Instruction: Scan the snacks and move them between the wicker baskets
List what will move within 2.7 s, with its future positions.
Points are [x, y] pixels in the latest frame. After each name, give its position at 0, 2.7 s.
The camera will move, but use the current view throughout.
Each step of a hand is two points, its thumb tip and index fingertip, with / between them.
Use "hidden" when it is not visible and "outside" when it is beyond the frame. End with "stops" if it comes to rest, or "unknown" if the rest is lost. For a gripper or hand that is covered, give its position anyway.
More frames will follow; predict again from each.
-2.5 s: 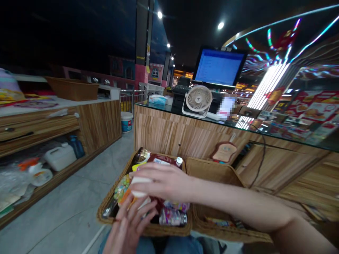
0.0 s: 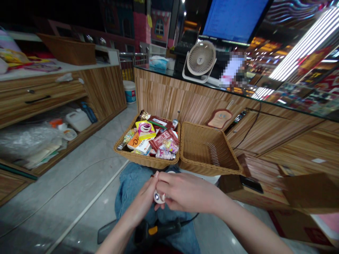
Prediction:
white oval earbud case: [159, 196] [166, 198]
left hand: [162, 173]/[166, 192] [168, 180]/[169, 194]

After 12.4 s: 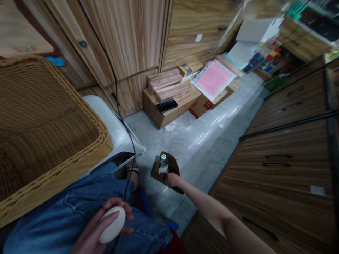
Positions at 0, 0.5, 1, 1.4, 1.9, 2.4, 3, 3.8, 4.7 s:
white oval earbud case: [112, 224] [152, 193] [147, 184] [159, 169] [156, 172] [157, 174] [159, 176] hidden hidden
clear water bottle with green label: [164, 164] [164, 164] [164, 164] [164, 164] [164, 164] [164, 164] [164, 164] [172, 172] [137, 244]
thin charging cable: hidden hidden [163, 183] [166, 184] [165, 185] [166, 188] [166, 189] [167, 189] hidden
left hand: [121, 210]/[120, 205] [157, 178]/[156, 180] [149, 174]/[147, 174] [159, 162]/[155, 163] [154, 164]/[154, 165] unknown

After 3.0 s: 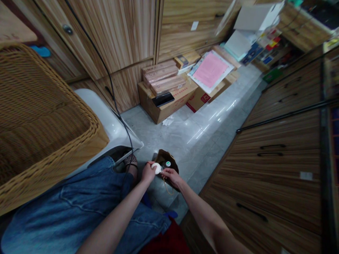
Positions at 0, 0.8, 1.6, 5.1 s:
left hand: [157, 163]/[155, 162] [156, 160]/[154, 158] [150, 211]/[132, 173] unknown
right hand: [160, 171]/[159, 170] [162, 167]/[163, 162] [148, 181]/[160, 175] unknown

